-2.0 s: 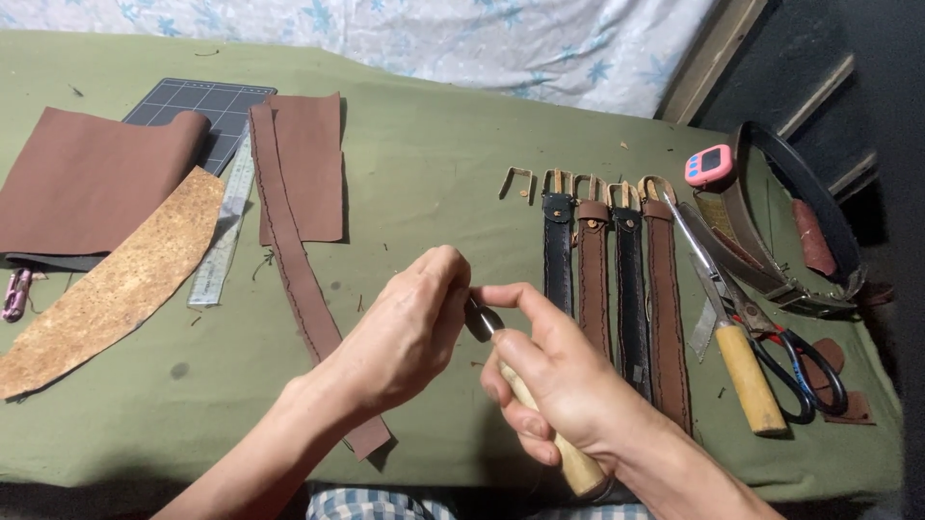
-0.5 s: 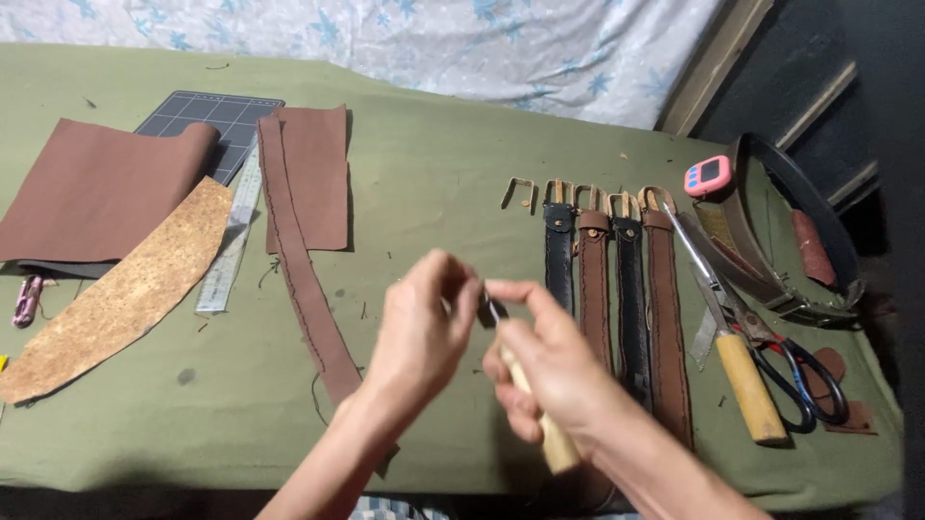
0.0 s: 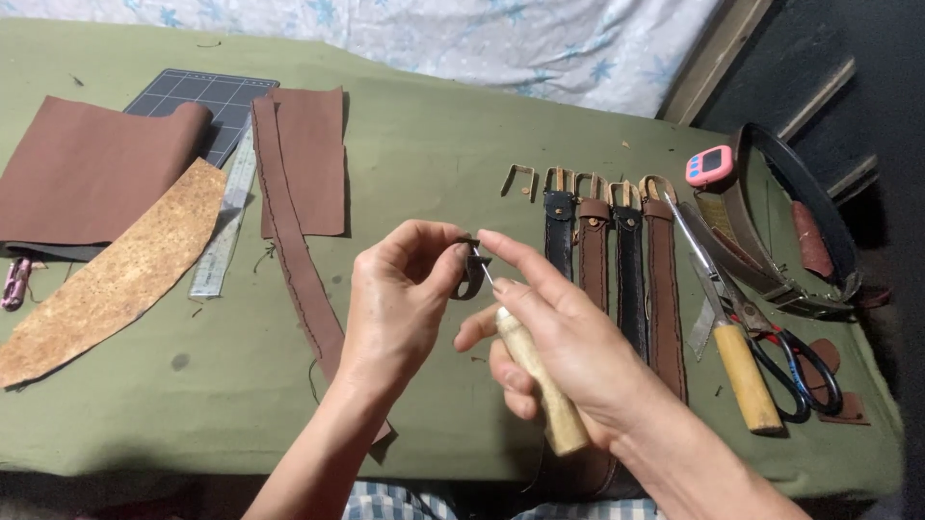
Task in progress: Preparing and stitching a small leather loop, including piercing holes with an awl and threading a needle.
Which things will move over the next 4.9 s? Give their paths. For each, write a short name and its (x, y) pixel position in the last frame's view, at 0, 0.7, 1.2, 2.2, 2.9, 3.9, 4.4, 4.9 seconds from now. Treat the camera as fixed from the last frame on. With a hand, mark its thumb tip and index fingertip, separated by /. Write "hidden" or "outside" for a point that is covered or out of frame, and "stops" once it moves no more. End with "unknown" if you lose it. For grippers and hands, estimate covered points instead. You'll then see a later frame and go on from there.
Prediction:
wooden-handled awl: (532, 364) (536, 360) (536, 374) (519, 398) (538, 379) (543, 388) (547, 389) (549, 398)
small dark leather loop: (467, 270) (470, 268) (471, 279) (472, 298) (476, 260) (479, 264) (482, 267) (487, 271)
left hand: (465, 245)/(472, 250) (469, 252)/(475, 248) (467, 264)/(480, 276) (468, 287)/(481, 298) (464, 244)/(464, 242) (470, 248)/(462, 252) stops
right hand: (493, 281)/(474, 232) (494, 283)/(478, 230) (497, 304)/(471, 248) (493, 329)/(470, 268) (485, 319)/(486, 225) (479, 294)/(469, 232) (489, 303)/(470, 247) (489, 309)/(471, 259)

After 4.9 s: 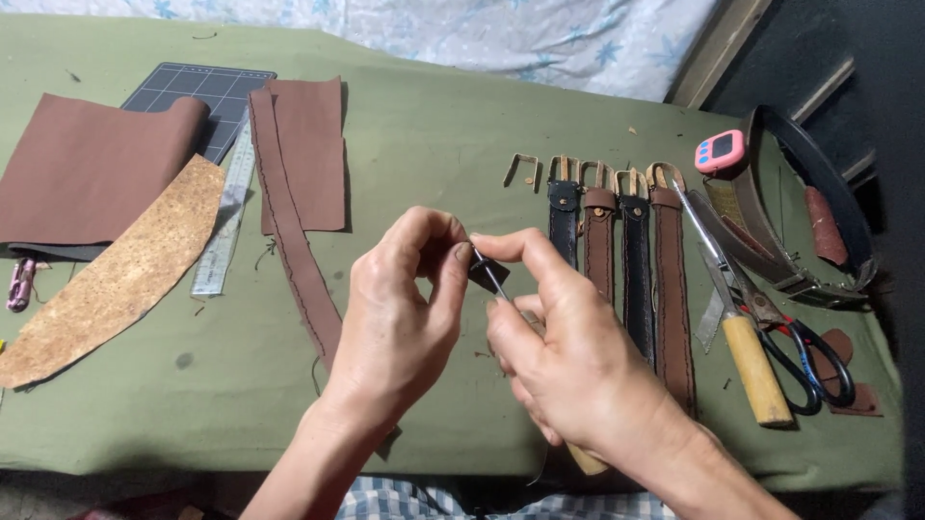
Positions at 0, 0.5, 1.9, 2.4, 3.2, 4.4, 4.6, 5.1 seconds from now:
wooden-handled awl: (552, 402) (546, 405) (514, 333) (495, 327) (501, 339) (504, 337) (477, 318) (526, 330)
small dark leather loop: (487, 272) (485, 279) (489, 268) (452, 263) (464, 287) (467, 276) (464, 286) (466, 233)
left hand: (462, 249)/(461, 259) (457, 263)/(459, 272) (460, 242)/(490, 234) (418, 233)/(443, 230) (446, 272)/(456, 271) (450, 270)/(463, 259) (449, 275)/(456, 275) (418, 213)/(463, 222)
right hand: (489, 311)/(471, 259) (491, 306)/(467, 260) (481, 320)/(473, 245) (479, 329)/(488, 336) (492, 307)/(473, 336) (488, 297)/(516, 358) (469, 310)/(470, 362) (505, 270)/(472, 320)

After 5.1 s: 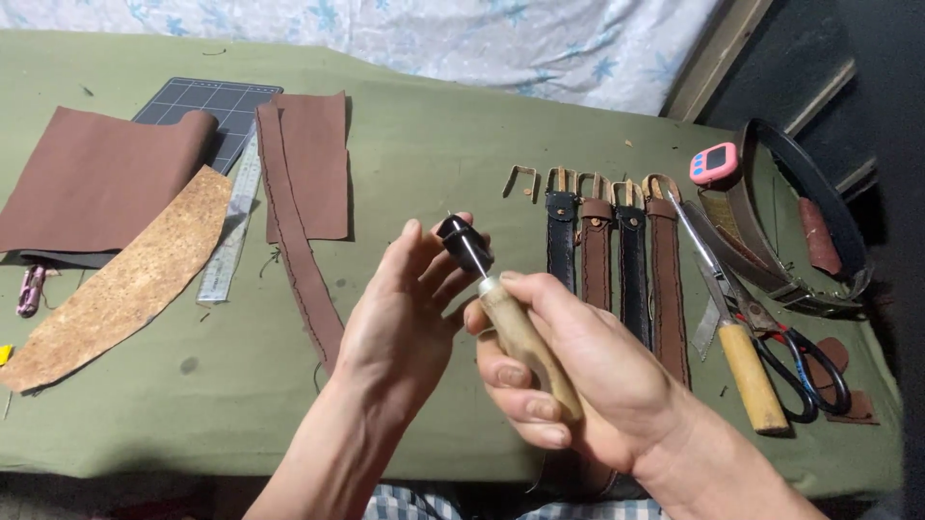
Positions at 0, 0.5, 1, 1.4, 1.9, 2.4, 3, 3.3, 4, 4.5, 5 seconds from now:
wooden-handled awl: (520, 335) (518, 353) (485, 326) (495, 342) (475, 330) (471, 326) (497, 335) (533, 339) (527, 363) (545, 342) (528, 359)
small dark leather loop: (462, 241) (454, 258) (455, 269) (461, 281) (460, 296) (455, 300) (471, 267) (474, 254) (459, 261) (472, 262) (466, 269)
left hand: (416, 222)/(459, 231) (435, 233)/(450, 232) (426, 252)/(432, 251) (420, 261)/(414, 269) (435, 274)/(432, 282) (434, 276)/(430, 289) (450, 244)/(456, 246) (457, 260)/(468, 244) (455, 267)/(457, 254) (470, 286)/(472, 267) (475, 288)/(472, 274)
right hand: (500, 277)/(468, 326) (485, 291)/(481, 306) (468, 315)/(470, 316) (469, 333)/(485, 327) (462, 321)/(480, 354) (454, 319)/(478, 351) (475, 288)/(481, 317) (499, 269)/(490, 297) (501, 292)/(469, 255) (505, 281)/(476, 244) (486, 288)/(470, 249)

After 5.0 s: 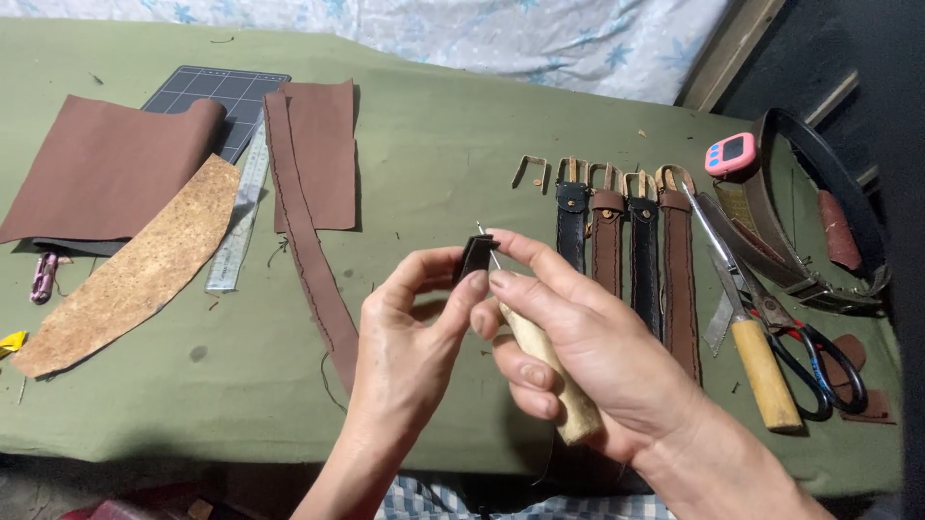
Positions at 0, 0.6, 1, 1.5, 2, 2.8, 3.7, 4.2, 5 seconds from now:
wooden-handled awl: (538, 350) (545, 365) (530, 383) (525, 322) (531, 400) (535, 372) (499, 306) (540, 351) (534, 360)
small dark leather loop: (476, 257) (469, 268) (475, 260) (473, 261) (481, 260) (475, 258) (447, 264) (472, 267) (482, 272)
left hand: (484, 277)/(481, 263) (467, 277)/(462, 275) (475, 274)/(479, 263) (481, 273)/(479, 261) (481, 271)/(480, 279) (475, 264)/(481, 270) (456, 260)/(454, 259) (468, 264)/(478, 263) (472, 262)/(475, 264)
right hand: (496, 277)/(479, 237) (494, 287)/(471, 270) (485, 303)/(482, 253) (488, 305)/(468, 255) (490, 294)/(483, 253) (487, 280)/(484, 257) (486, 293)/(475, 323) (509, 273)/(479, 291) (502, 292)/(475, 236)

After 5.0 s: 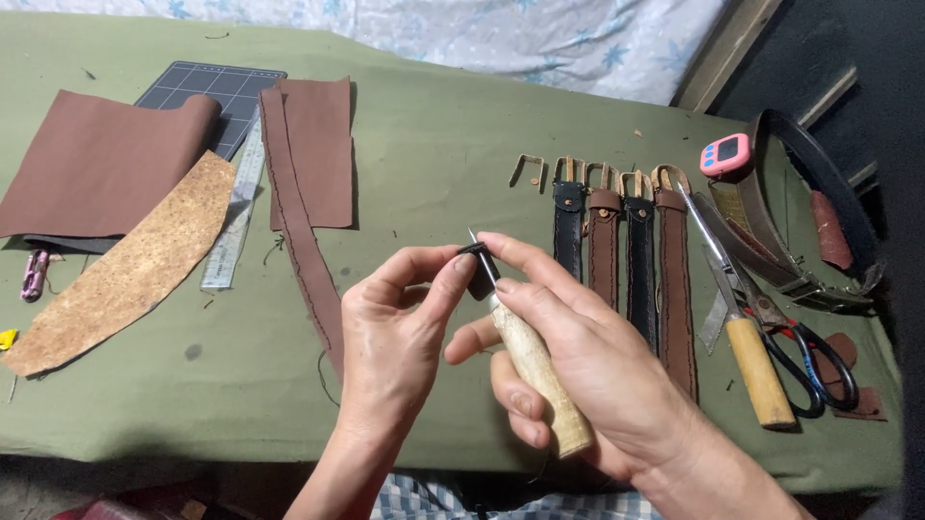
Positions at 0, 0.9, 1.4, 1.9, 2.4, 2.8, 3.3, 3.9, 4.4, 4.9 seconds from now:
wooden-handled awl: (532, 358) (536, 397) (537, 370) (559, 385) (558, 400) (529, 410) (647, 326) (829, 308) (596, 386) (558, 403)
small dark leather loop: (480, 270) (491, 310) (486, 284) (508, 294) (515, 309) (485, 325) (649, 249) (839, 231) (574, 301) (512, 327)
long stitched brown leather strap without buckle: (305, 260) (305, 260) (305, 260) (278, 278) (285, 268) stops
left hand: (469, 260)/(473, 262) (468, 307)/(472, 319) (333, 353)/(314, 366) (248, 366)/(248, 380) (346, 379)/(339, 375) (321, 377)/(323, 374) (470, 344)/(470, 330) (481, 372)/(480, 377) (491, 381)/(493, 384) (510, 349)/(519, 320)
right hand: (500, 289)/(473, 234) (497, 332)/(480, 291) (490, 305)/(481, 272) (517, 320)/(502, 281) (526, 334)/(507, 295) (491, 347)/(477, 312) (649, 278)/(654, 233) (802, 252)/(812, 220) (570, 329)/(564, 282) (531, 339)/(506, 313)

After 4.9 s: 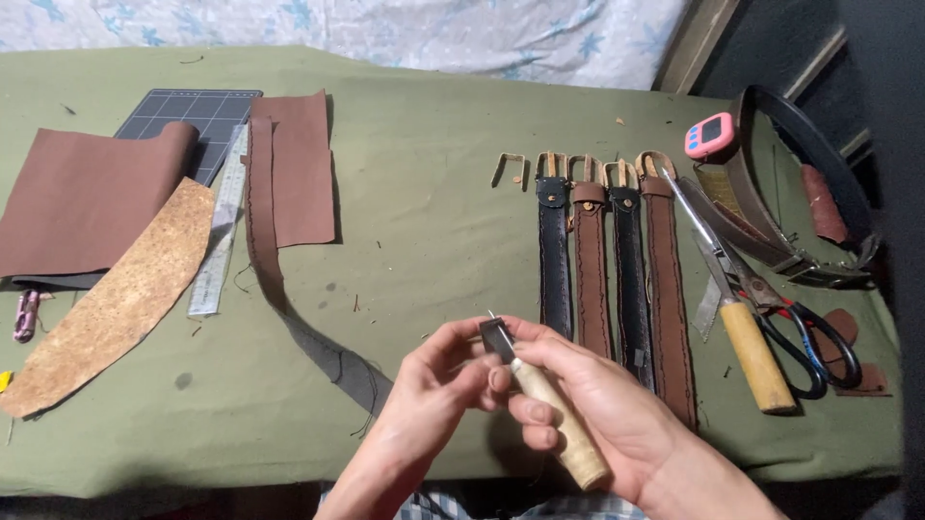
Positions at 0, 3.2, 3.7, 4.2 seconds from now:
wooden-handled awl: (549, 410) (471, 291) (483, 327) (483, 327)
small dark leather loop: (496, 338) (448, 271) stops
spool of black thread: hidden hidden (323, 52) (320, 111)
right hand: (513, 350)/(489, 323) (463, 343)/(475, 253) (492, 108)/(489, 43) (359, 9)/(327, 66)

